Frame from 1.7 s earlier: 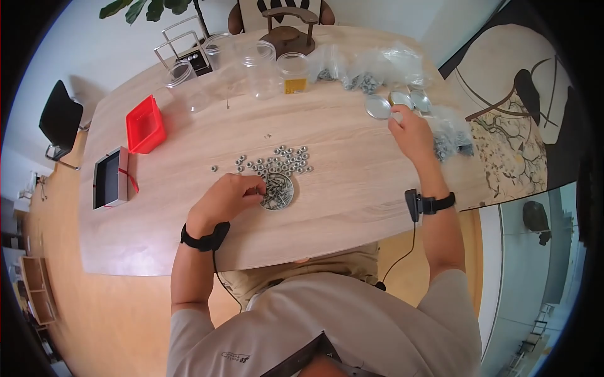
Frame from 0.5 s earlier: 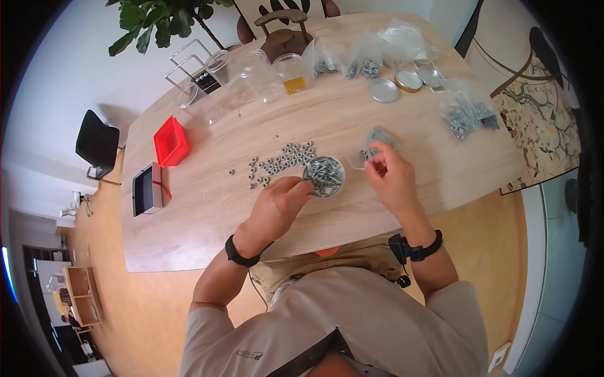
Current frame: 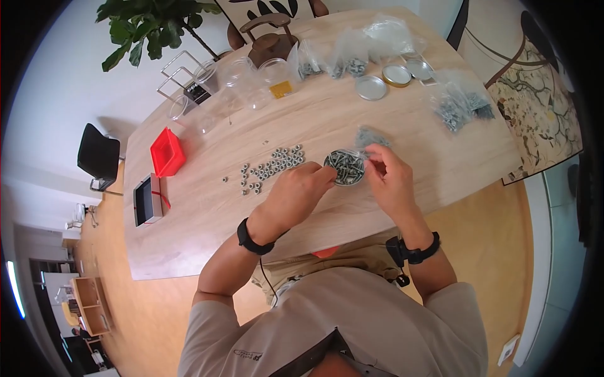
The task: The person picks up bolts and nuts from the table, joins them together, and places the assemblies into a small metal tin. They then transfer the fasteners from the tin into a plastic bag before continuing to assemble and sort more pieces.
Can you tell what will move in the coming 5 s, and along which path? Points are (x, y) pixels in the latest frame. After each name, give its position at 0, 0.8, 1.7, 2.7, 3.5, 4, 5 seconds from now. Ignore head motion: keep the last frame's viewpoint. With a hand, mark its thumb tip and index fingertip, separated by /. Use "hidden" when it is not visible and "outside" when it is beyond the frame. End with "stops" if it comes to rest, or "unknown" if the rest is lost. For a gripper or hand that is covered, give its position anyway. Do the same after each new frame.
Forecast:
round silver tin lid: (344, 168) (345, 165) (334, 146) (331, 147) (335, 142) (338, 145) (334, 138)
clear plastic bag of bolts: (370, 142) (370, 142) (357, 139) (348, 140) (350, 140) (351, 141) (347, 136)
bunch of steel bolts: (345, 168) (346, 165) (335, 146) (333, 147) (339, 141) (341, 144) (339, 136)
left hand: (331, 186)/(331, 178) (335, 148)/(343, 150) (332, 130)/(325, 138) (332, 130)/(325, 137) (327, 124)/(318, 130) (338, 132)/(324, 140) (328, 118)/(316, 118)
right hand: (365, 163)/(369, 148) (361, 163)/(363, 150) (352, 148)/(354, 144) (346, 144)/(349, 141) (352, 143)/(355, 140) (351, 143)/(352, 135) (347, 140)/(346, 122)

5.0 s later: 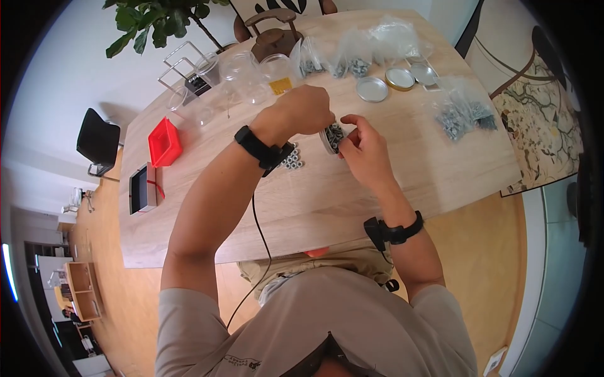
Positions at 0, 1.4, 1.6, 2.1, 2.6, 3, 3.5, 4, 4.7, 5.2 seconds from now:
round silver tin lid: (329, 139) (328, 140) (326, 138) (312, 112) (325, 102) (323, 102) (325, 101) (377, 87) (381, 89) (381, 66)
clear plastic bag of bolts: (343, 138) (342, 143) (341, 142) (338, 142) (338, 141) (345, 141) (357, 153) stops
bunch of steel bolts: (335, 137) (338, 142) (338, 141) (337, 142) (337, 142) (342, 138) (356, 156) hidden hidden hidden
left hand: (325, 118)/(313, 117) (326, 110)/(310, 115) (324, 108)/(310, 113) (300, 101)/(291, 100) (311, 98)/(303, 101) (325, 130)/(316, 139) (313, 115)/(312, 110) (363, 99)/(361, 96) (368, 106)/(368, 97) (369, 85)/(368, 82)
right hand: (342, 141)/(343, 123) (349, 142)/(344, 133) (349, 141)/(344, 133) (350, 142)/(344, 134) (350, 144)/(345, 133) (359, 137)/(355, 121) (374, 151)/(369, 136) stops

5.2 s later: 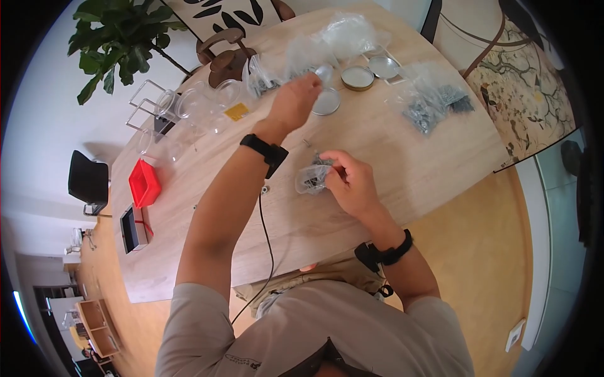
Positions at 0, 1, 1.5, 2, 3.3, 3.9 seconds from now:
round silver tin lid: (322, 74) (281, 110) (281, 110) (281, 109) hidden hidden
round silver tin lid: (326, 102) (325, 99) (287, 107) (281, 107) (324, 97) (324, 97)
left hand: (320, 95)/(319, 91) (317, 112)/(315, 109) (283, 124)/(284, 123) (274, 122)/(278, 120) (292, 135)/(287, 131) (307, 182)/(305, 174)

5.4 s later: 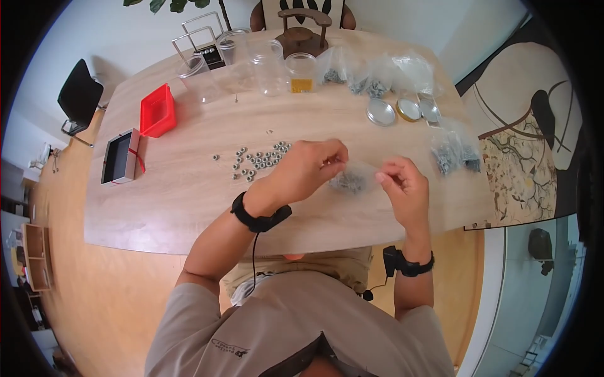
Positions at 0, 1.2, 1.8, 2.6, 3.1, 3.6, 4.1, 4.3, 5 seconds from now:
clear plastic bag of bolts: (352, 179) (439, 172) stops
empty clear plastic bag: hidden hidden (412, 70) (324, 145) (297, 148) (319, 185) (312, 186) (317, 192) (307, 145)
left hand: (341, 169)/(342, 160) (326, 201)/(324, 195) (317, 206)/(320, 196) (299, 144)/(300, 143) (283, 164)/(280, 162) (287, 157)/(288, 153) (290, 159)/(289, 152) (286, 169)/(288, 163) (297, 176)/(297, 167)
right hand: (377, 175)/(380, 165) (442, 158)/(450, 152) (412, 83)/(411, 77) (349, 147)/(342, 142) (296, 156)/(294, 127) (303, 161)/(299, 150) (301, 164)/(301, 159) (301, 170)/(300, 166) (308, 142)/(312, 137)

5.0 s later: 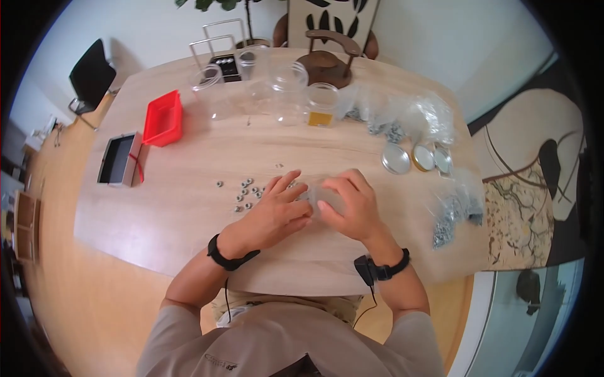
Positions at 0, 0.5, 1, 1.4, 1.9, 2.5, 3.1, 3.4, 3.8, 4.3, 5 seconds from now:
round silver tin lid: (396, 158) (396, 158) (396, 158) (375, 157) (344, 156) (298, 155) (327, 183) (333, 175) (283, 240) (278, 235) (278, 235)
empty clear plastic bag: (321, 198) (333, 185) (329, 185) (399, 155) (435, 160) (379, 156) (368, 165) stops
left hand: (304, 224)/(306, 215) (303, 216)/(316, 192) (312, 183)/(312, 173) (344, 165)/(346, 158) (392, 162)/(391, 159) (286, 162)/(284, 160) (256, 167)/(259, 154) (243, 181)/(240, 171) (247, 191)/(246, 177) (250, 215)/(250, 208) (261, 221)/(262, 214)
right hand: (322, 194)/(327, 189) (345, 172)/(348, 167) (324, 192)/(326, 181) (398, 157)/(404, 146) (409, 162)/(414, 157) (357, 171)/(356, 160) (338, 183)/(336, 176) (344, 173)/(343, 164) (290, 233)/(287, 225) (315, 214)/(317, 206) (300, 226)/(301, 217)

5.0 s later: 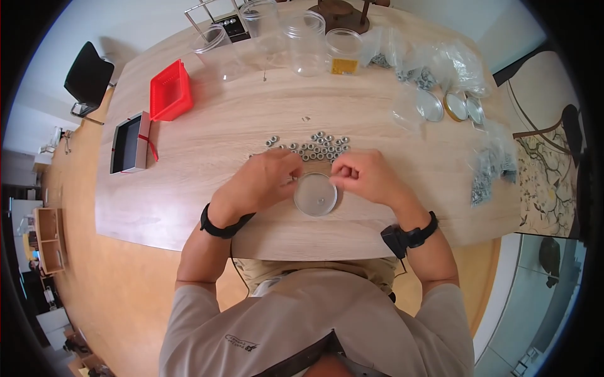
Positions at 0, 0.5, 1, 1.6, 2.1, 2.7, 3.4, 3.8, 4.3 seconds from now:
left hand: (292, 181)/(293, 173) (263, 168)/(259, 165) (295, 193)/(296, 187) (290, 167)/(287, 162) (289, 164)/(284, 163) (296, 166)/(299, 158) (301, 187)/(301, 177) (301, 172)/(303, 158) (302, 168)/(302, 158)
right hand: (336, 183)/(337, 174) (341, 168)/(341, 163) (331, 179)/(330, 171) (334, 173)/(333, 166) (334, 167)/(332, 157) (334, 167)/(332, 157) (334, 167)/(333, 157) (338, 164)/(336, 158) (325, 193)/(322, 182)

